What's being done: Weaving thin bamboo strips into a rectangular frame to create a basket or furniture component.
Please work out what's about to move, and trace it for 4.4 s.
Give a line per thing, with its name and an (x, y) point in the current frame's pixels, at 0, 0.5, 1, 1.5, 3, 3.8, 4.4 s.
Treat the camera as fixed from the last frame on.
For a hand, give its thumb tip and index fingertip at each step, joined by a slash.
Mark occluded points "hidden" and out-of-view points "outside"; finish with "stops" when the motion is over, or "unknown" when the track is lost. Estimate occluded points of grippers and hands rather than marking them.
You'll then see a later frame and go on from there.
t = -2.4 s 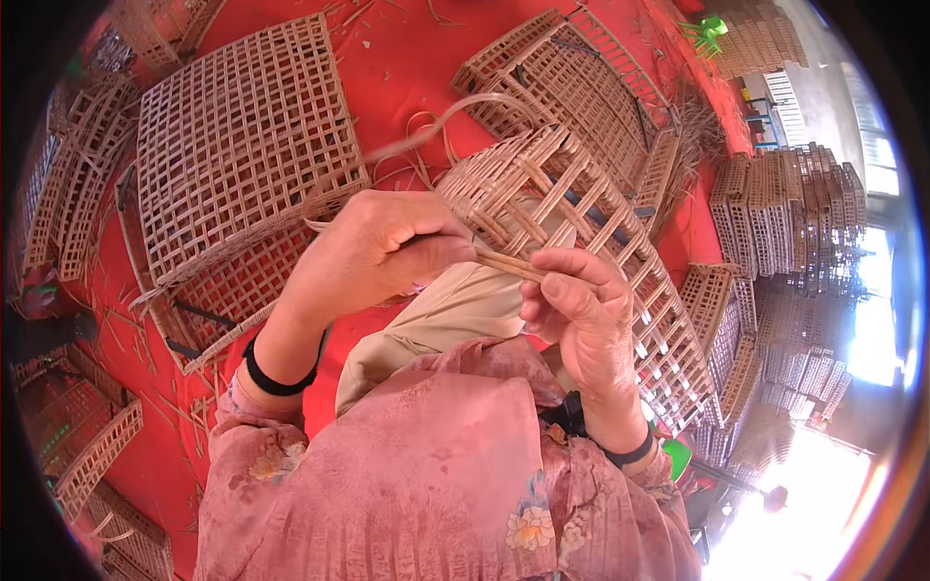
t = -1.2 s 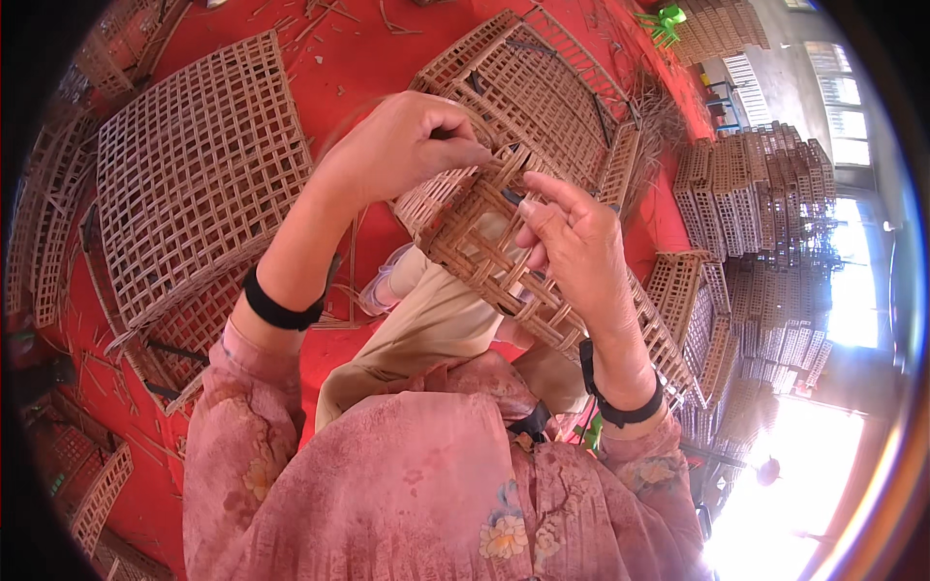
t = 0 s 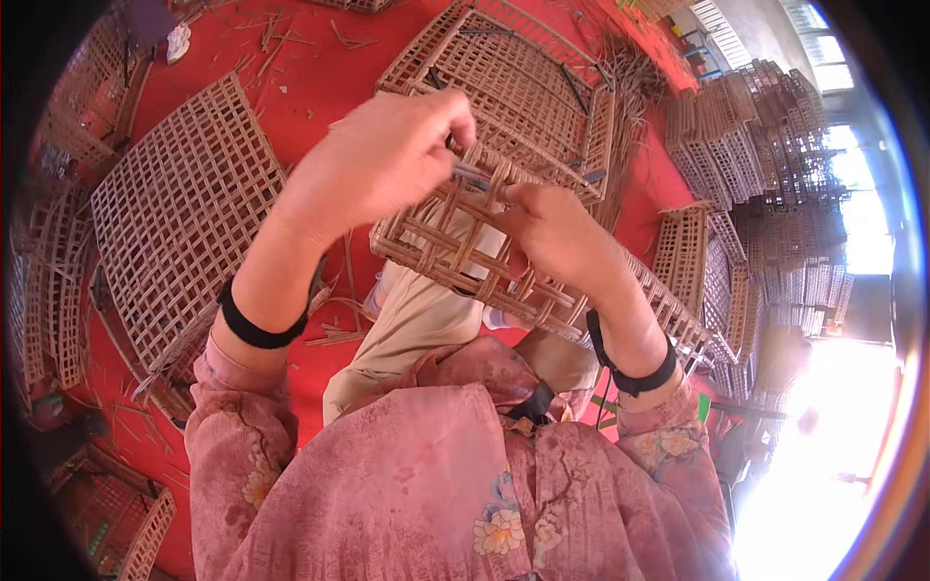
rectangular woven basket frame: (509, 261) (525, 263) (559, 276) (573, 282) (600, 307) stops
thin bamboo weaving strip: (472, 174) (485, 191) (534, 218) (587, 239) (610, 279) (613, 291) (608, 282)
left hand: (440, 150)/(455, 136) (480, 168)/(488, 154) (509, 188)/(517, 178) (576, 214)/(584, 197) (606, 278)/(606, 267) (601, 278)/(607, 273) (593, 276)/(601, 276)
right hand: (512, 210)/(515, 226) (512, 201)/(504, 217) (572, 244)/(566, 247) (620, 251)/(607, 263) (621, 296)/(609, 287) (630, 298)/(623, 294) (614, 304)/(614, 305)

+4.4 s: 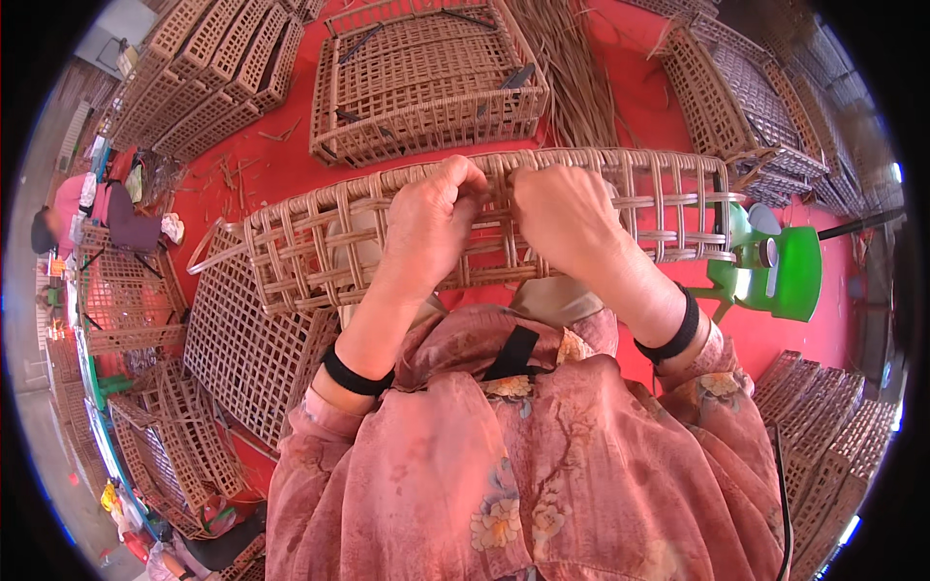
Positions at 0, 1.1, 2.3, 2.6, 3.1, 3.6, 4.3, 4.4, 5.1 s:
rectangular woven basket frame: (494, 225) (522, 222) (563, 211) (560, 209) (562, 210) (608, 214) (589, 217) (588, 217) (512, 182)
thin bamboo weaving strip: (497, 189) (547, 188) (655, 178) (654, 178) (647, 180) (709, 166) (692, 174) (692, 174) (717, 186)
left hand: (470, 198)/(473, 192) (528, 199)/(521, 183) (630, 174)/(627, 159) (640, 185)/(637, 168) (638, 178)/(632, 167) (705, 148)/(702, 138) (683, 171)/(674, 173) (680, 172)/(671, 174) (709, 185)/(698, 179)
right hand: (530, 204)/(535, 204) (565, 194)/(573, 198) (707, 177)/(703, 179) (694, 179)/(683, 187) (664, 180)/(663, 193) (746, 165)/(746, 173) (713, 189)/(721, 168) (710, 193)/(718, 172) (718, 200)/(712, 183)

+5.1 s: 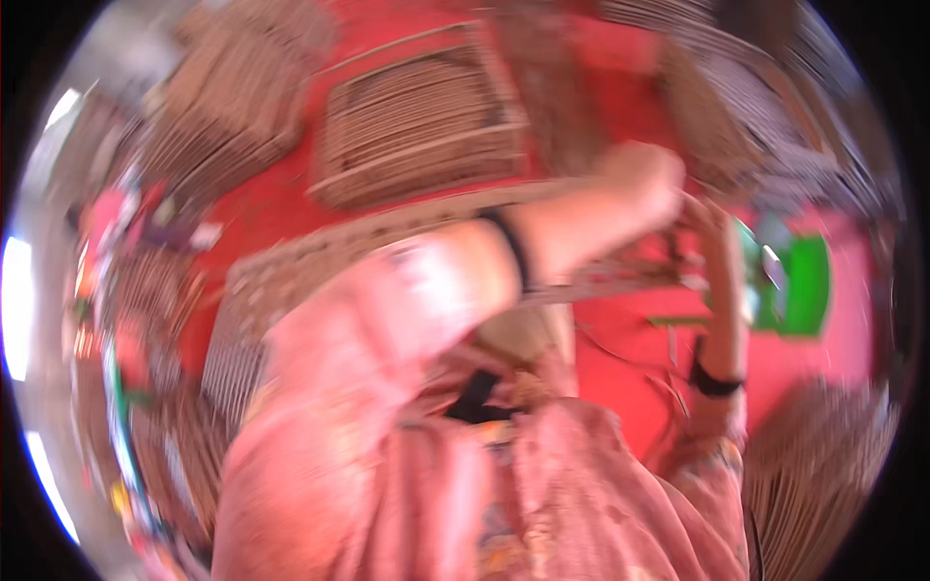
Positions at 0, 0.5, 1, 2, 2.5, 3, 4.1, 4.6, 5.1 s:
rectangular woven basket frame: (465, 225) (444, 250) (489, 234) (322, 295) (325, 298) (372, 293) (409, 274) (429, 269) (440, 265)
thin bamboo weaving strip: (680, 200) (428, 227) (476, 210) hidden hidden hidden hidden hidden hidden
left hand: (664, 201)/(653, 197) (566, 213)/(559, 194) (232, 292)/(225, 278) (266, 279)/(257, 252) (258, 271)/(257, 247) (268, 266)/(275, 246) (328, 250)/(342, 221) (355, 246)/(372, 209) (357, 234)/(373, 211)
right hand: (686, 217)/(679, 199) (712, 191)/(704, 183) (795, 198)/(799, 198) (273, 269)/(273, 255) (298, 268)/(299, 245) (300, 254)/(303, 241) (413, 234)/(408, 202) (408, 229)/(419, 211) (410, 235)/(418, 213)

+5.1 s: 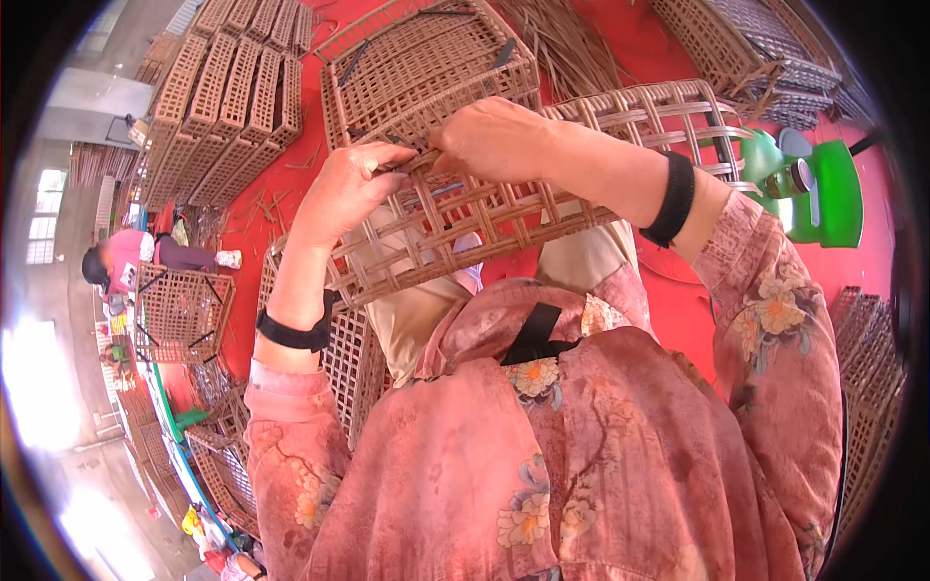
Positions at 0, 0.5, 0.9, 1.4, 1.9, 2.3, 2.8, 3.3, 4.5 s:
rectangular woven basket frame: (494, 196) (505, 192) (508, 192) (523, 183) (527, 180) (543, 177) (536, 187) (561, 181) (555, 195)
left hand: (399, 179)/(411, 153) (434, 167)/(455, 132) (435, 166)/(458, 143) (509, 146)/(517, 112) (520, 133)/(525, 110) (572, 130)/(574, 97) (578, 114)/(577, 94) (547, 135)/(546, 110) (665, 98)/(643, 92)
right hand: (456, 171)/(459, 148) (505, 153)/(497, 127) (493, 144)/(494, 128) (573, 135)/(557, 95) (557, 133)/(558, 114) (620, 124)/(605, 87) (618, 115)/(601, 87) (690, 116)/(685, 85) (705, 88)/(699, 91)

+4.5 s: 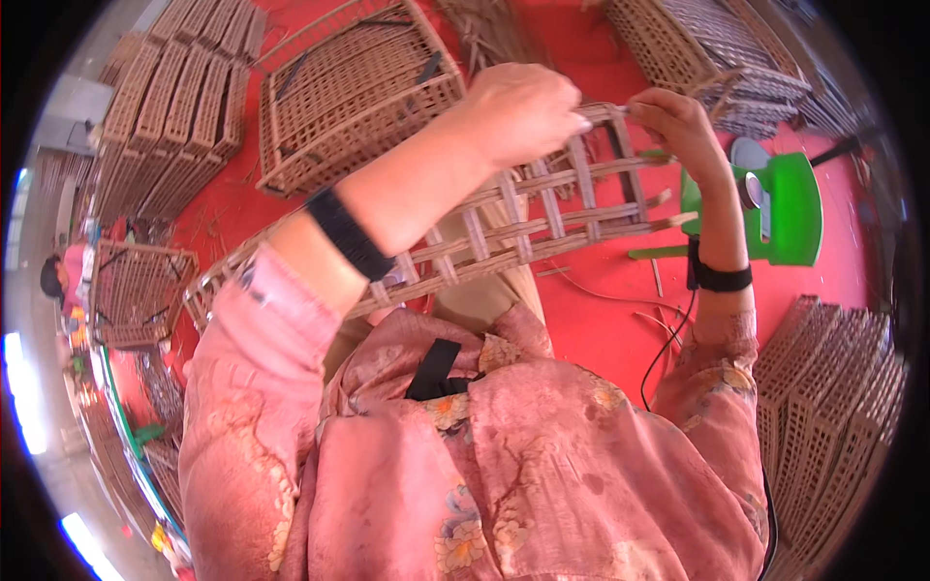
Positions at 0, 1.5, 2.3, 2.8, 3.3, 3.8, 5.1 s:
rectangular woven basket frame: (450, 232) (267, 262) (135, 389) (221, 373) (250, 356) (241, 357) (257, 320)
bunch of long bamboo strips: hidden hidden hidden (304, 231) (322, 247) (307, 253) (418, 96)
left hand: (575, 125)/(552, 117) (200, 313)/(194, 306) (209, 463)/(187, 485) (242, 477)/(240, 505) (294, 422)/(297, 427) (278, 375)/(270, 379) (175, 351)/(194, 361)
right hand: (634, 108)/(628, 110) (564, 12)/(564, 20) (158, 496)/(157, 479) (203, 406)/(180, 384) (357, 251)/(348, 221) (370, 260)/(356, 231) (402, 156)/(398, 136)

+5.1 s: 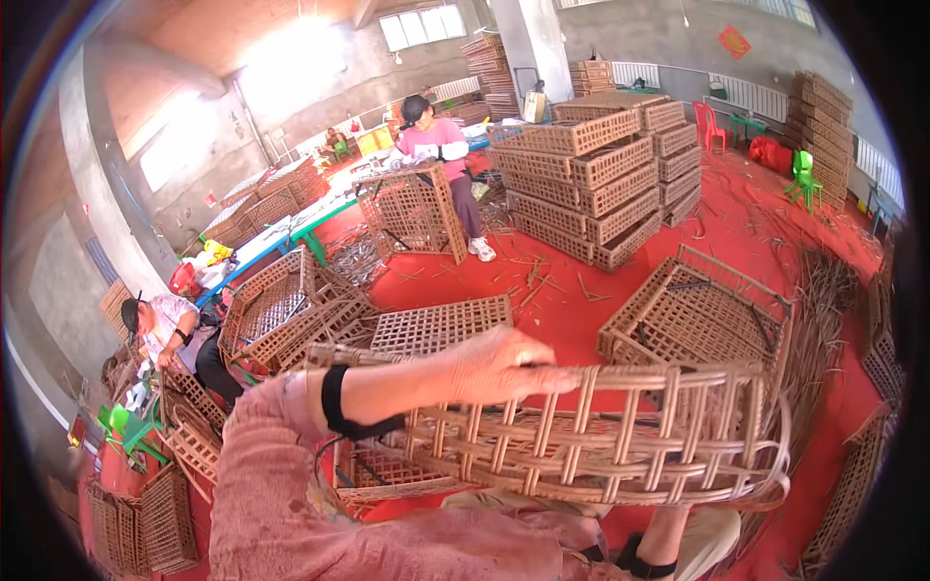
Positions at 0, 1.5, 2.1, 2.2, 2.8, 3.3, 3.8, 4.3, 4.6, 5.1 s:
rectangular woven basket frame: (581, 428) (753, 470) (730, 505) (718, 494) (709, 466) (687, 466) (687, 466) (726, 491) (735, 491) (671, 444)
bunch of long bamboo strips: (777, 458) (702, 481) (671, 509) (659, 517) (677, 494) (666, 497) (745, 514) (712, 549) (674, 486) (643, 436)
left hand: (568, 383)/(541, 390) (668, 379)/(677, 388) (624, 435)/(634, 446) (606, 433)/(618, 440) (624, 408)/(627, 407) (692, 409)/(691, 414) (865, 446)/(856, 449) (655, 342)/(663, 339) (603, 449)/(613, 444) (608, 426)/(617, 428)
right hand: (711, 451)/(720, 436) (702, 465)/(728, 456) (672, 511)/(696, 494) (666, 520)/(691, 503) (666, 509)/(696, 491) (624, 508)/(719, 443) unknown

